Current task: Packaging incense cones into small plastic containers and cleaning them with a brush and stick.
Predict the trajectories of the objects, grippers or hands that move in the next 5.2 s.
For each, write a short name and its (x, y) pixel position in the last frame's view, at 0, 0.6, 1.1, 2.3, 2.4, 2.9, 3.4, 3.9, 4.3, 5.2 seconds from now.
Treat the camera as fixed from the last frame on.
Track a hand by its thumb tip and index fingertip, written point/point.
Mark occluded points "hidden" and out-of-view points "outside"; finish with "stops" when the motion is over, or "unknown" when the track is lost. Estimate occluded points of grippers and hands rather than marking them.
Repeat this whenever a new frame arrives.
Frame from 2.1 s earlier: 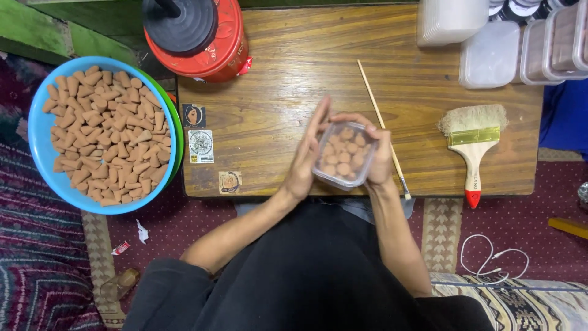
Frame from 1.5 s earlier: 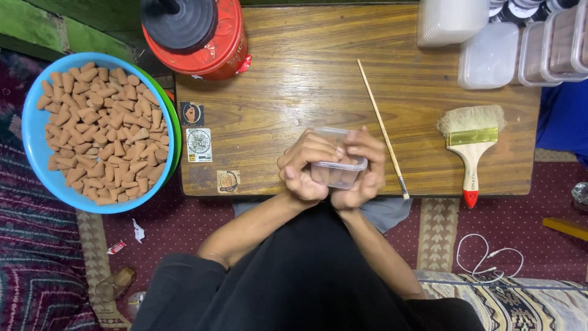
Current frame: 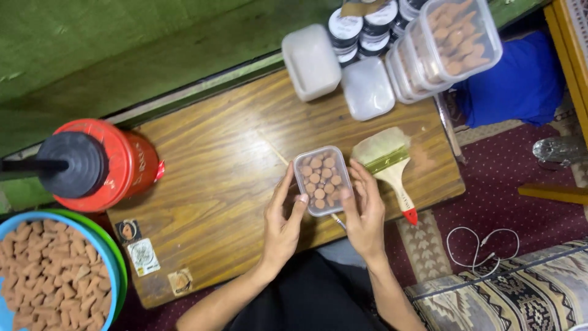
small clear lidded container of incense cones: (322, 181) (438, 137) (437, 131) (410, 130) stops
small clear lidded container of incense cones: (459, 37) (459, 37) (459, 37) (459, 37) (459, 37) (441, 55) (461, 80) (431, 130) (434, 122) (437, 119)
left hand: (305, 197)/(292, 164) (413, 154)/(416, 121) (392, 166)/(396, 144) (404, 133)/(397, 106) (406, 112)/(395, 81) (446, 41)/(418, 6) (432, 86)/(413, 43) (421, 167)/(408, 134) (414, 155)/(398, 122) (426, 60)/(415, 14)
right hand: (343, 189)/(353, 161) (419, 165)/(473, 128) (435, 162)/(473, 119) (465, 117)/(478, 100) (466, 108)/(486, 90) (436, 85)/(510, 54) (498, 104)/(542, 67) (464, 132)/(477, 110) (465, 121)/(477, 97) (460, 86)/(472, 66)

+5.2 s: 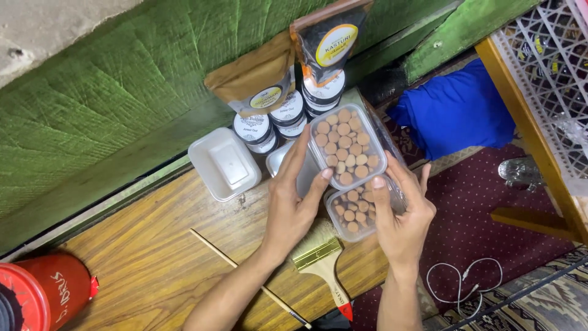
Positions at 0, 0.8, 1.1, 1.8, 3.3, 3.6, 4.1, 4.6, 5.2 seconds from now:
wide paintbrush with red-tipped handle: (320, 260) (320, 260) (320, 257) (314, 238) outside outside (257, 324) outside outside
thin long wooden brush: (250, 278) (250, 278) (248, 282) outside outside outside outside outside outside
left hand: (326, 173)/(306, 125) (273, 270)/(272, 264) (269, 310)/(272, 296) outside outside outside outside outside outside
right hand: (377, 180)/(386, 156) (340, 267)/(349, 258) (324, 293)/(337, 280) (343, 282)/(352, 267) outside outside (263, 326)/outside outside outside

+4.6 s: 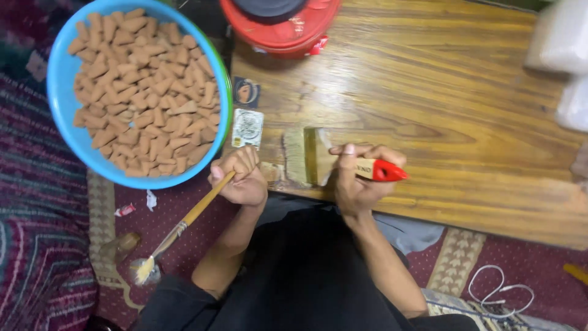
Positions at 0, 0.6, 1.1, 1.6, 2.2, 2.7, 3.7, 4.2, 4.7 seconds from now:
wide paintbrush with red-tipped handle: (322, 158) (304, 145) (493, 189) (378, 132) (337, 86) (453, 135) (326, 91) (409, 112) (276, 105)
thin long wooden brush: (198, 210) (199, 211) (317, 193) (238, 119) (232, 92) (290, 88) (207, 124) (202, 124) (163, 148)
left hand: (211, 168)/(239, 184) (212, 164)/(237, 183) (344, 150)/(346, 174) (261, 125)/(283, 148) (239, 103)/(265, 121) (297, 101)/(313, 122) (230, 123)/(260, 131) (218, 127)/(246, 133) (183, 149)/(212, 153)
right hand: (346, 146)/(364, 158) (324, 132)/(340, 142) (531, 195)/(549, 207) (402, 120)/(423, 132) (369, 69)/(389, 81) (502, 137)/(520, 149) (347, 74)/(366, 77) (460, 110)/(505, 96) (307, 92)/(336, 78)

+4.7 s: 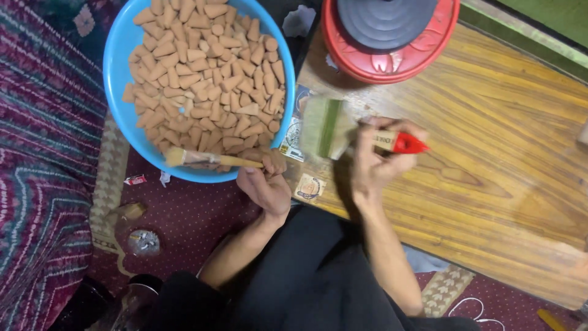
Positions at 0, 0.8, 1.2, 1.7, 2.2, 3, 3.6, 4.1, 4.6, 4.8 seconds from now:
wide paintbrush with red-tipped handle: (340, 131) (422, 197) (359, 185) (313, 180) (392, 204) (456, 206) (464, 228) (465, 250) (537, 240) (556, 257)
thin long wooden brush: (231, 161) (242, 150) (271, 118) (249, 107) (310, 108) (403, 131) (447, 141) stops
left hand: (250, 164)/(271, 170) (249, 172)/(268, 181) (261, 161)/(276, 153) (248, 164)/(258, 147) (305, 168)/(315, 153) (393, 161)/(396, 154) (458, 156)/(460, 146) (504, 191)/(495, 178) (545, 213)/(529, 208) (530, 209)/(527, 214)
right hand: (371, 123)/(408, 121) (470, 204)/(519, 217) (393, 168)/(414, 173) (353, 164)/(365, 176) (435, 200)/(441, 218) (490, 206)/(507, 217) (499, 229)/(514, 241) (510, 267)/(518, 273) (566, 255)/(580, 268) (587, 265)/outside

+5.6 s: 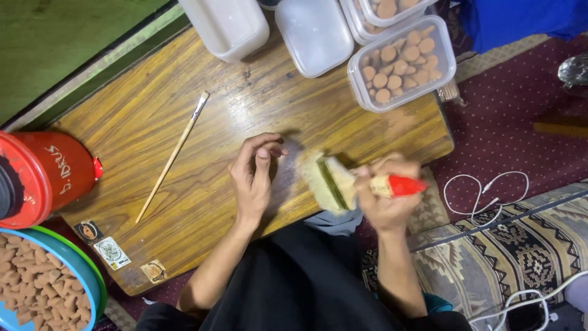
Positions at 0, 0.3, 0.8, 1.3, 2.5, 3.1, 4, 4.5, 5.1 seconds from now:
wide paintbrush with red-tipped handle: (344, 183) (404, 162) (344, 174) (287, 187) (215, 224) (129, 278) (364, 170) (412, 154) (441, 169)
left hand: (263, 146)/(280, 137) (265, 146)/(280, 130) (230, 154)/(248, 149) (152, 204)/(175, 185) (72, 330)/(102, 284) outside/(88, 302) (253, 194)/(294, 153) (345, 136)/(336, 101) (390, 104)/(341, 49)
right hand: (363, 164)/(382, 166) (443, 147)/(483, 151) (390, 159)/(414, 159) (325, 156)/(348, 163) (213, 217)/(241, 211) (127, 254)/(138, 257) (395, 157)/(408, 173) (466, 136)/(501, 142) (495, 157)/(529, 155)

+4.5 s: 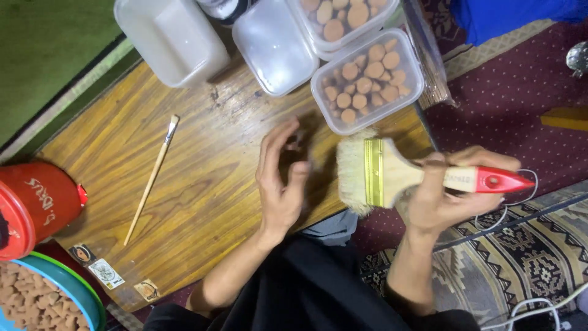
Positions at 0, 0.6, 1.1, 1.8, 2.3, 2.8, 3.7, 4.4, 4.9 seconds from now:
small clear lidded container of incense cones: (367, 82) (367, 82) (371, 80) (371, 79) (344, 110) (262, 142) (260, 141) (260, 142) (265, 143)
wide paintbrush with red-tipped handle: (388, 174) (427, 183) (414, 171) (424, 175) (418, 182) (412, 168) (418, 161) (381, 137) (383, 144)
left hand: (302, 168)/(298, 127) (358, 125)/(297, 74) (362, 120)/(307, 73) (358, 120)/(314, 75) (335, 144)/(289, 105) (272, 166)/(226, 137) (241, 228)/(202, 171) (266, 180)/(232, 140) (271, 164)/(244, 136)
right hand: (444, 154)/(480, 162) (484, 169)/(519, 168) (471, 166)/(516, 163) (483, 164)/(517, 162) (477, 172)/(497, 178) (471, 162)/(475, 183) (476, 162)/(510, 177) (440, 134)/(463, 149) (439, 137)/(470, 159)

